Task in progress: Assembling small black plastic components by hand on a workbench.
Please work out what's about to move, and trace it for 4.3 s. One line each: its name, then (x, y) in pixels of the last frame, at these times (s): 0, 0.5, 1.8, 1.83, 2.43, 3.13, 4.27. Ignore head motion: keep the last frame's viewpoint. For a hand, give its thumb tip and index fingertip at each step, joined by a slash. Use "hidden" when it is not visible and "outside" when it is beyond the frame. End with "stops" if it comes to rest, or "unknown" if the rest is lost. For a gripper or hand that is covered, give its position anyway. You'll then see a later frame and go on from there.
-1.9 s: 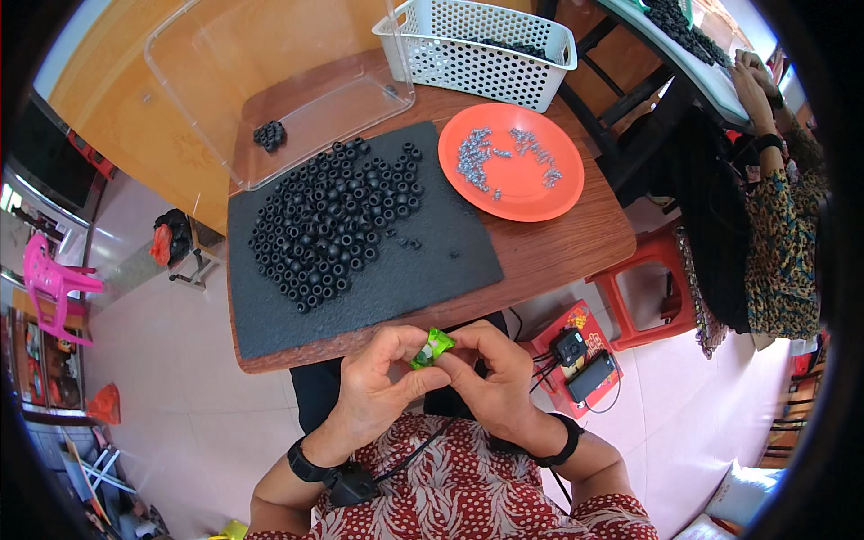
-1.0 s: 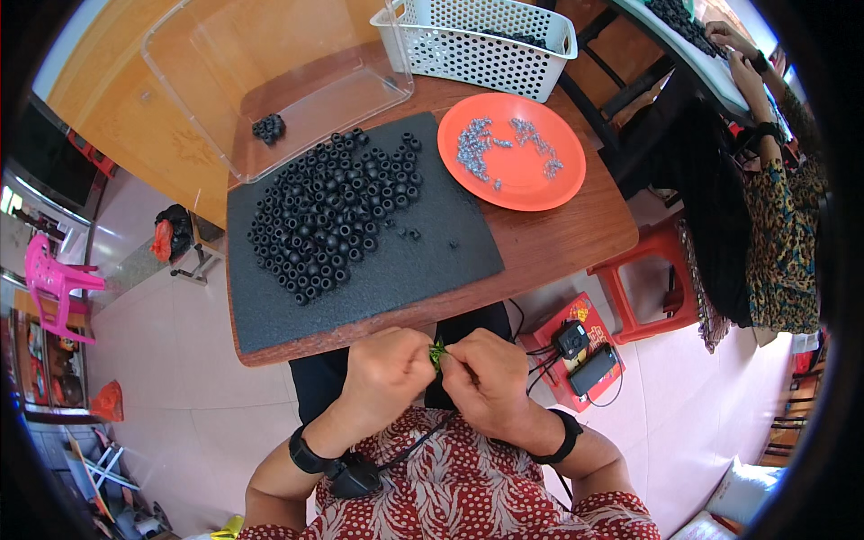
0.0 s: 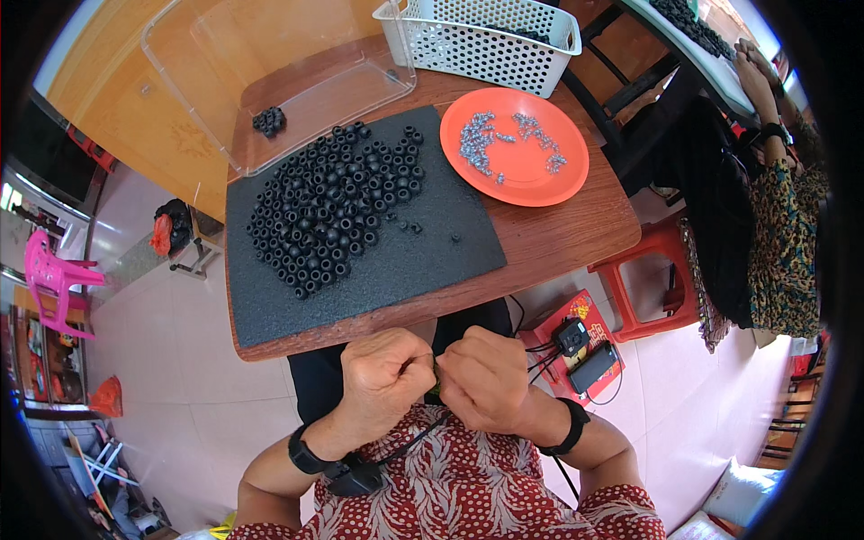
green candy wrapper: (435, 386) (441, 380) (424, 340) (424, 337) (421, 291) (410, 294) hidden
left hand: (426, 366)/(424, 368) (433, 362)/(435, 360) (427, 320)/(420, 320) (427, 317)/(422, 317) (419, 254)/(428, 265) (413, 307)/(420, 287) outside/(417, 537)
right hand: (446, 374)/(449, 366) (455, 369)/(458, 364) (440, 339)/(442, 330) (440, 336)/(443, 329) (424, 299)/(429, 307) (433, 298)/(433, 286) outside

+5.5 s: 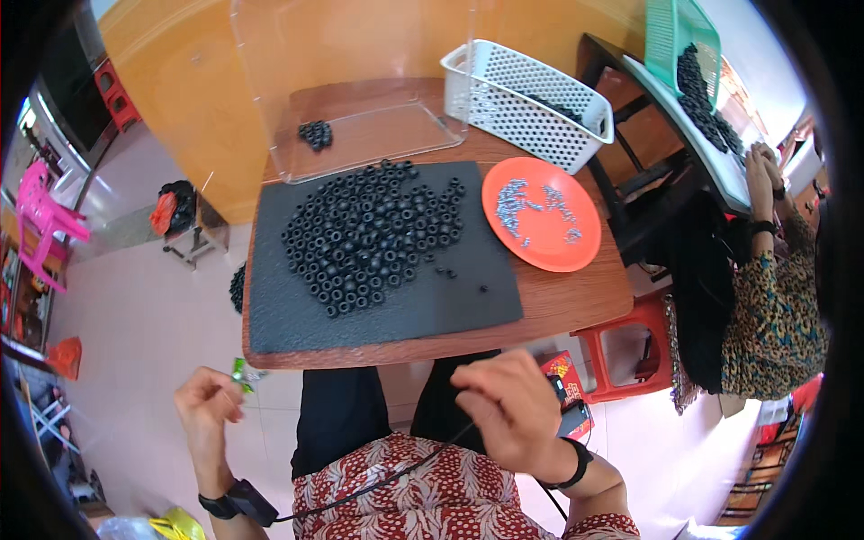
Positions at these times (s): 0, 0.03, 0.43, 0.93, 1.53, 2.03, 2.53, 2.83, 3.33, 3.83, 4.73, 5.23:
round black plastic shell: hidden hidden hidden hidden hidden hidden (443, 268) (445, 284) (448, 310) (454, 317) (454, 319) (455, 324)
left hand: (239, 390)/(236, 390) (231, 382)/(227, 384) (202, 327)/(196, 312) (424, 328)/(433, 321) (455, 320)/(468, 320) (461, 319)/(473, 320) (437, 291)/(452, 291) (443, 294)/(451, 293) (445, 317)/(448, 300) (461, 330)/(458, 307) (437, 310)/(455, 310) (442, 318)/(454, 311)
right hand: (465, 402)/(466, 377) (481, 386)/(485, 363) (524, 314)/(528, 294) (487, 208)/(483, 200) (353, 144)/(332, 140) (355, 152)/(350, 153) (451, 281)/(447, 254) (460, 300)/(452, 278) (464, 323)/(466, 295) (469, 323)/(472, 313) (466, 330)/(467, 307) (467, 323)/(476, 313)

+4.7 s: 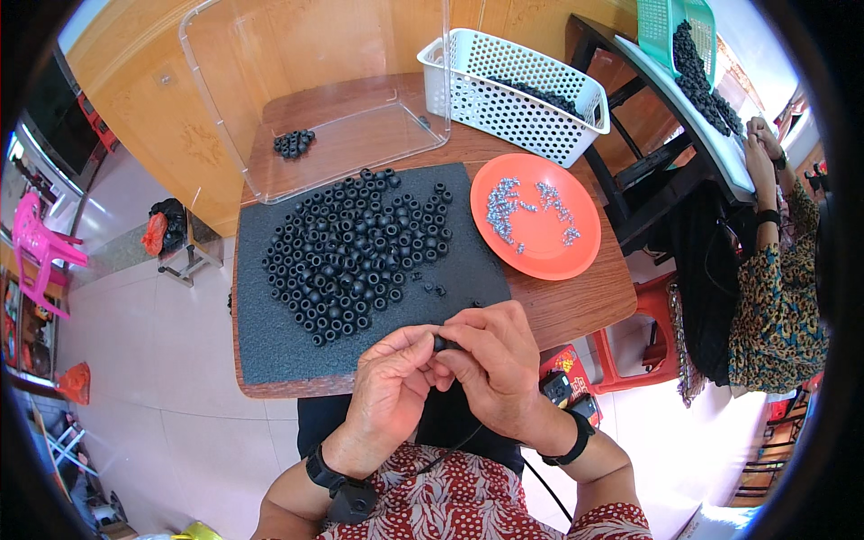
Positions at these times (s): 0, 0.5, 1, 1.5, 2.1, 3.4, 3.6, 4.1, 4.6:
round black plastic shell: (440, 343) (442, 348) (434, 351) (412, 340) (418, 339) (416, 345) hidden hidden hidden
left hand: (422, 335)/(441, 331) (428, 343)/(441, 333) (432, 353)/(443, 346) (406, 342)/(417, 332) (413, 340)/(423, 329) (410, 344)/(419, 336) unknown
right hand: (454, 353)/(452, 332) (455, 346)/(463, 337) (463, 323)/(467, 311) (489, 296)/(492, 280) (553, 257)/(550, 245) (569, 230)/(564, 222) (559, 214)/(552, 204) (558, 220)/(550, 207) (558, 205)/(555, 202)

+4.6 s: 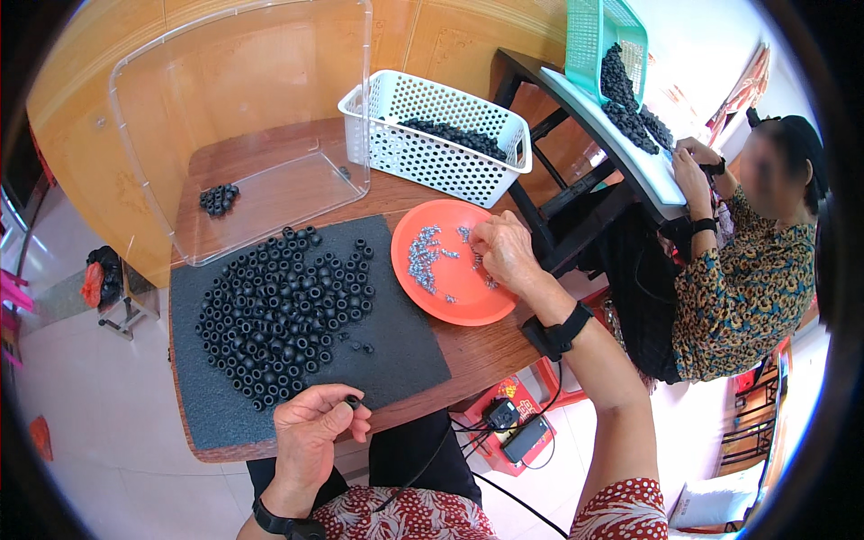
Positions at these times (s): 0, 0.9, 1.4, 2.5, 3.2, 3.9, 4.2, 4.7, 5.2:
round black plastic shell: hidden (351, 401) (367, 401) (366, 413) (353, 407) (372, 418) stops
small silver metal spring: hidden (471, 277) (390, 396) hidden hidden hidden hidden hidden hidden
small black plastic plunger: hidden hidden (367, 348) (367, 348) (370, 344) (377, 424) (377, 427) hidden hidden
right hand: (481, 245)/(478, 242) (476, 276)/(476, 274) (400, 390)/(394, 382) (377, 408)/(382, 402) (382, 349)/(383, 337) (400, 423)/(383, 414) (397, 428)/(388, 417) (403, 424)/(388, 416) (395, 418)/(386, 408)

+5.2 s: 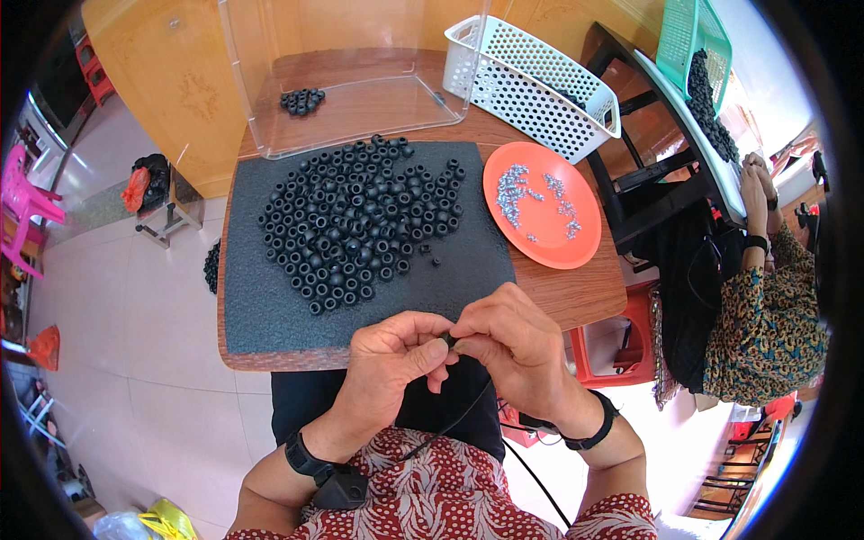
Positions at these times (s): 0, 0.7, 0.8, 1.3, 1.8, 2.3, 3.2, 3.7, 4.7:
round black plastic shell: hidden hidden hidden hidden hidden hidden hidden (468, 279) (478, 313)
left hand: (444, 344)/(452, 330) (441, 339)/(451, 333) (439, 330)/(451, 326) (441, 339)/(460, 345) (449, 323)/(465, 328) (440, 308)/(456, 314) unknown
right hand: (468, 344)/(466, 329) (466, 350)/(470, 317) (458, 356)/(468, 314) (460, 349)/(469, 319) (468, 354)/(464, 311) (578, 126)/(582, 105) (477, 227)/(464, 216) (476, 289)/(480, 273) (493, 305)/(489, 324)

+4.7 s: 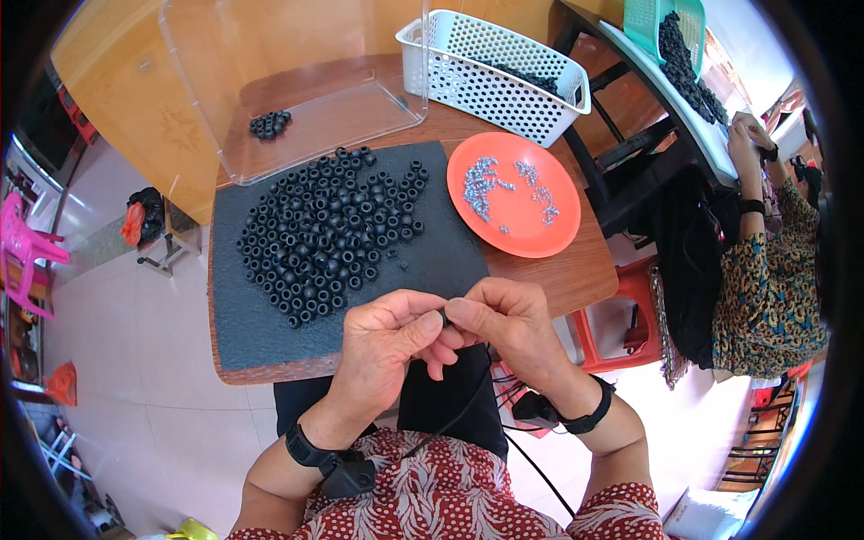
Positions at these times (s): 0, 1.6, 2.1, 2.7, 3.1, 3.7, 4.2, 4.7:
round black plastic shell: (444, 315) (414, 327) (416, 326) (421, 319) (413, 330) (396, 325) (399, 323) (406, 320)
small silver metal spring: hidden hidden hidden (434, 315) (418, 332) hidden hidden hidden
small black plastic plunger: (402, 266) (402, 266) (402, 266) (402, 266) (402, 266) (402, 266) (406, 293) (410, 325)
left hand: (436, 313)/(447, 306) (414, 328)/(414, 325) (415, 328)/(416, 323) (418, 326)/(423, 309) (414, 339)/(416, 318) (395, 329)/(400, 319) (394, 330)/(402, 318) (400, 326)/(408, 312)
right hand: (457, 306)/(457, 324) (548, 184)/(538, 175) (517, 233)/(519, 224) (445, 326)/(448, 307) (433, 337)/(432, 325) (434, 290)/(431, 274) (419, 279)/(415, 267) (433, 330)/(419, 317)

